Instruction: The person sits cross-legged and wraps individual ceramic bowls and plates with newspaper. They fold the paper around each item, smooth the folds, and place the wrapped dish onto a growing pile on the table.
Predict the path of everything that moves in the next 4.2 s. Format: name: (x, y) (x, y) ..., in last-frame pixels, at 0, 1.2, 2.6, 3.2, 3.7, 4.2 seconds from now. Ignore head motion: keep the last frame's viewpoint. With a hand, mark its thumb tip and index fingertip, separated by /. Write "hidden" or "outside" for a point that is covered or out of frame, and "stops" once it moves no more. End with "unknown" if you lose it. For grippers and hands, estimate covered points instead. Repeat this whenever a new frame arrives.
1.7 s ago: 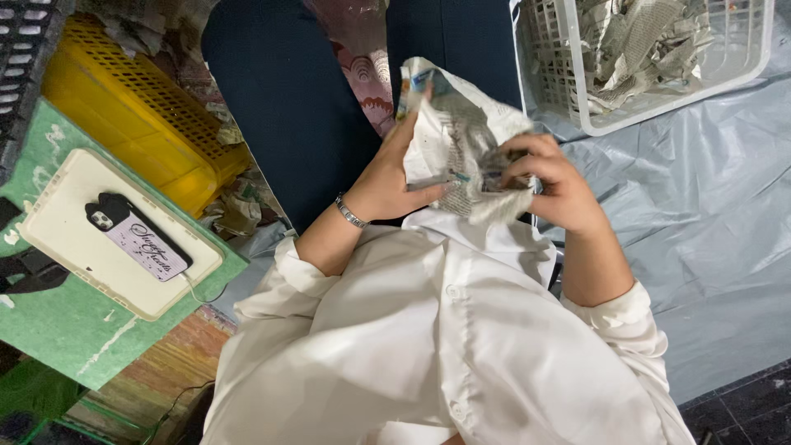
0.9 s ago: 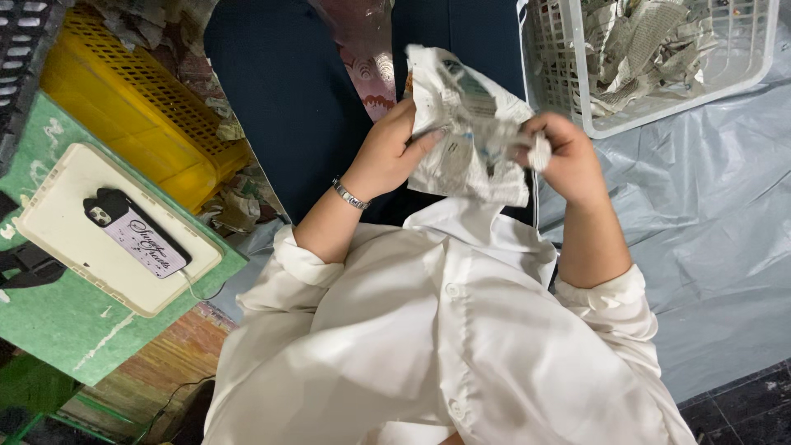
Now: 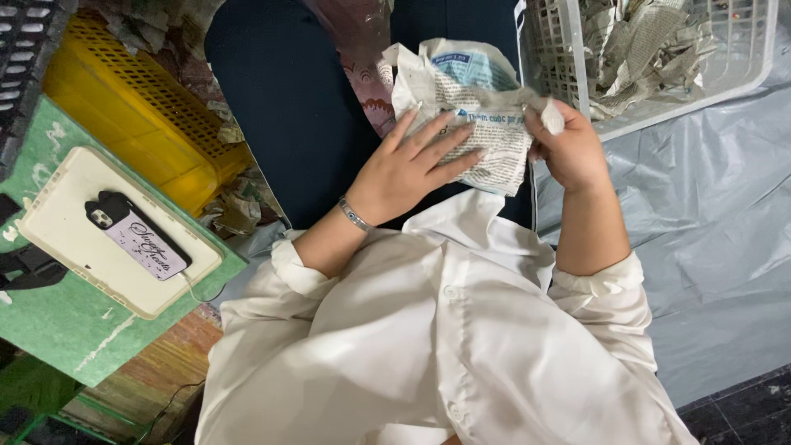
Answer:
newspaper sheet with blue headings: (470, 114) (472, 83) (478, 96) (482, 98) (485, 104) (488, 97)
left hand: (450, 168)/(484, 149) (491, 158)/(499, 101) (470, 142)/(488, 89) (469, 122)/(488, 78) (473, 129)/(492, 80) (474, 113)/(483, 67)
right hand: (528, 116)/(524, 109) (501, 178)/(508, 155) (512, 191)/(511, 165) (519, 191)/(532, 149) (535, 167)/(540, 152) (536, 176)/(549, 153)

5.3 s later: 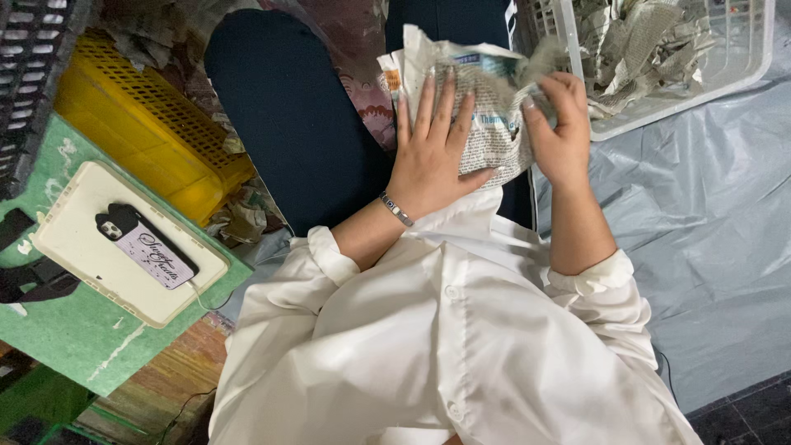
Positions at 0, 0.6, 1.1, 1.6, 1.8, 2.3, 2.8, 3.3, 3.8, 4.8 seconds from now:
newspaper sheet with blue headings: (476, 109) (472, 123) (473, 129) (475, 132) (478, 133) (471, 137) (476, 129) (471, 119) (459, 112) (465, 111)
left hand: (493, 172)/(468, 90) (431, 152)/(463, 131) (426, 155)/(456, 146) (421, 157)/(460, 158) (422, 158)/(455, 158) (424, 173)/(442, 167) (428, 135)/(427, 124) (408, 116)/(407, 109) (478, 157)/(495, 122) (450, 105)/(417, 46)
right hand: (528, 108)/(536, 83) (527, 117)/(517, 110) (535, 140)/(513, 129) (534, 161)/(512, 156) (532, 162)/(523, 152) (542, 191)/(529, 163) (531, 136)/(530, 106) (524, 124)/(522, 118) (510, 127)/(514, 101) (496, 117)/(517, 70)

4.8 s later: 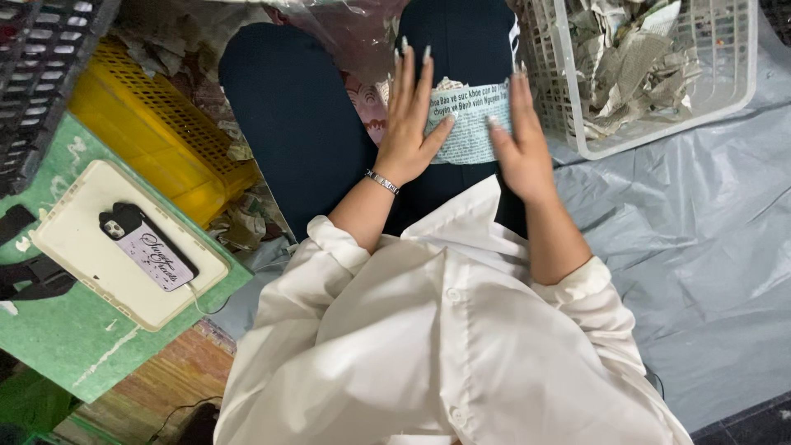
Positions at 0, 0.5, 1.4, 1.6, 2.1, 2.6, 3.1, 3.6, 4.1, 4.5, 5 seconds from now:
newspaper sheet with blue headings: (467, 121) (479, 120) (450, 124) (455, 123) (466, 123) (483, 134) outside outside outside outside outside
left hand: (454, 115)/(426, 58) (474, 111)/(442, 60) (465, 152)/(439, 86) (444, 172)/(406, 81) (450, 150)/(448, 99) (461, 156)/(432, 93) (401, 27)/(399, 31) outside outside outside outside
right hand: (496, 128)/(516, 86) (482, 177)/(501, 129) (436, 175)/(441, 122) (439, 183)/(438, 144) (469, 169)/(504, 111) (496, 144)/(507, 119) (442, 17)/outside outside outside outside outside

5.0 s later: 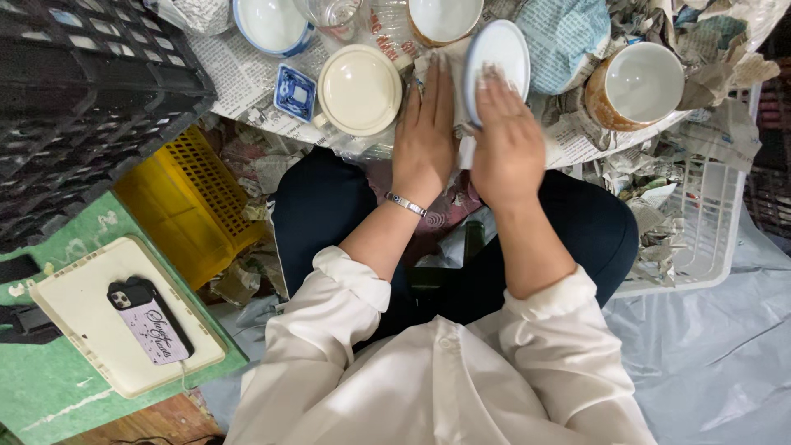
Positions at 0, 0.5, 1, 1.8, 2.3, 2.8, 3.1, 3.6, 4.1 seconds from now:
blue and white ceramic lid: (497, 70) (469, 64) (474, 63) (462, 46) (454, 46) (445, 18) stops
newspaper sheet with red headline and blue patch: (562, 40) (562, 40) (562, 40) (562, 40) (562, 40) (562, 40) (554, 4) (545, 40) (412, 94)
left hand: (449, 129)/(444, 69) (458, 132)/(408, 59) (445, 133)/(423, 75) (465, 136)/(443, 86) (462, 124)/(445, 78) (458, 128)/(455, 91) (458, 126)/(457, 92) (442, 121)/(434, 72) (381, 102)/(389, 66)
right hand: (470, 119)/(484, 84) (460, 120)/(452, 81) (446, 117)/(460, 65) (437, 88)/(453, 39) (440, 99)/(452, 48) (519, 77)/outside (532, 59)/outside (593, 52)/(600, 20) (427, 113)/(447, 52)

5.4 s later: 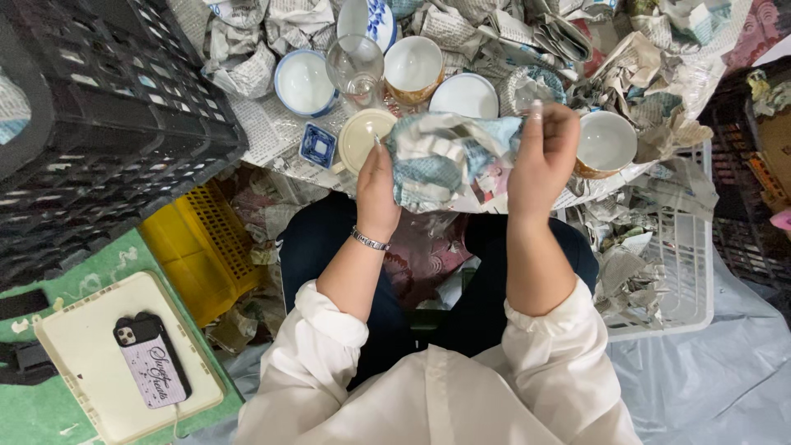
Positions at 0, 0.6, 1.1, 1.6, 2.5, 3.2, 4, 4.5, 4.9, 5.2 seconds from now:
newspaper sheet with red headline and blue patch: (445, 158) (433, 165) (437, 176) (413, 148) (418, 125) (486, 271) (478, 315) (475, 300) (475, 301) (477, 293)
small white ceramic dish: hidden hidden hidden (484, 129) (540, 89) hidden hidden hidden hidden hidden
left hand: (379, 149)/(398, 136) (381, 147)/(393, 170) (387, 159)/(403, 145) (351, 152)/(374, 145) (342, 148)/(363, 151) (429, 274)/(451, 258) (453, 341)/(453, 285) (430, 335)/(439, 311) (431, 315)/(445, 317) (434, 321)/(439, 307)
right hand: (535, 108)/(537, 110) (447, 153)/(465, 146) (450, 176)/(450, 167) (526, 114)/(528, 106) (534, 108)/(554, 87) (492, 340)/(547, 291) (490, 352)/(509, 314) (485, 347)/(498, 323) (481, 364)/(492, 334) (519, 340)/(522, 332)

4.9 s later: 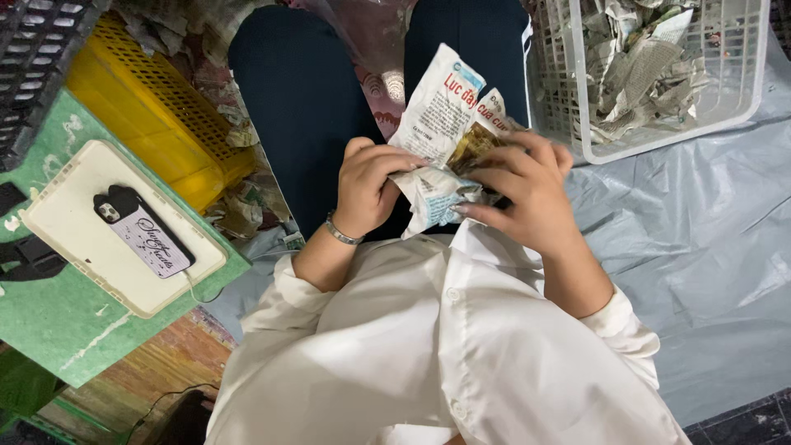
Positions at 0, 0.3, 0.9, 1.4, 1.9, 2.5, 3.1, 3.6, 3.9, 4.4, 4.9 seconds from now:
newspaper sheet with red headline and blue patch: (450, 142) (455, 134) (456, 150) (470, 151) (471, 135) (470, 126) (486, 113) (500, 112) (469, 110) (462, 114) (463, 106)
left hand: (400, 169)/(413, 164) (407, 178)/(407, 156) (423, 207)/(408, 200) (428, 154)/(431, 144) (469, 184)/(479, 160) (494, 174)/(490, 108) (508, 149)/(494, 90) (507, 159)/(497, 95) (499, 164)/(495, 107) (466, 159)/(445, 78) (453, 171)/(463, 119)
right hand: (463, 215)/(475, 180) (512, 185)/(515, 176) (513, 213)/(503, 192) (525, 181)/(521, 167) (512, 159)/(516, 137) (529, 120)/(548, 99) (512, 181)/(529, 143) (568, 129)/(549, 130) (482, 177)/(476, 154) (457, 193)/(442, 164) (447, 199)/(452, 172)

